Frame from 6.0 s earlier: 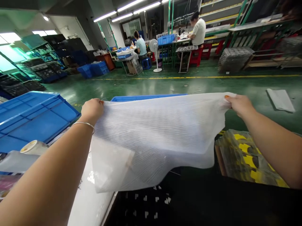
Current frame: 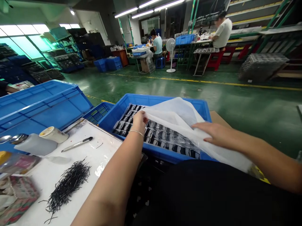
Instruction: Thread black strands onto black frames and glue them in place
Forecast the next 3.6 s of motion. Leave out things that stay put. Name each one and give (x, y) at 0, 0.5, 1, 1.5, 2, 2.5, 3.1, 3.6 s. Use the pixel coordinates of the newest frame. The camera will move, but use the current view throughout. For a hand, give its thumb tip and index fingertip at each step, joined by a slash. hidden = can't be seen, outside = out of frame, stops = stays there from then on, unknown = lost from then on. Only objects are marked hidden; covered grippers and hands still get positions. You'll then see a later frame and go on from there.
white foam sheet: (186, 122) (154, 108) (159, 109) (172, 95) (162, 103) (162, 103) (163, 107) (161, 107)
clear plastic film: (168, 134) (151, 125) (144, 121) (155, 118) (161, 121) (155, 123) (146, 121) (147, 118)
left hand: (144, 110)/(144, 112) (124, 114)/(122, 113) (121, 110)/(118, 109) (116, 113)/(113, 111) (115, 114)/(112, 111) (123, 113)/(121, 110) (126, 111)/(124, 109) (125, 112)/(123, 111)
right hand: (206, 139)/(192, 128) (175, 125)/(171, 124) (147, 117)/(139, 120) (172, 112)/(172, 112) (198, 125)/(207, 126) (161, 129)/(161, 110) (150, 115)/(142, 103) (160, 112)/(156, 111)

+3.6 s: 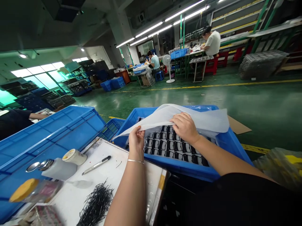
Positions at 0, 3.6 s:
white foam sheet: (175, 117) (166, 140)
left hand: (140, 127)/(137, 126) (127, 140)/(128, 141)
right hand: (175, 123)/(170, 122) (194, 120)/(197, 119)

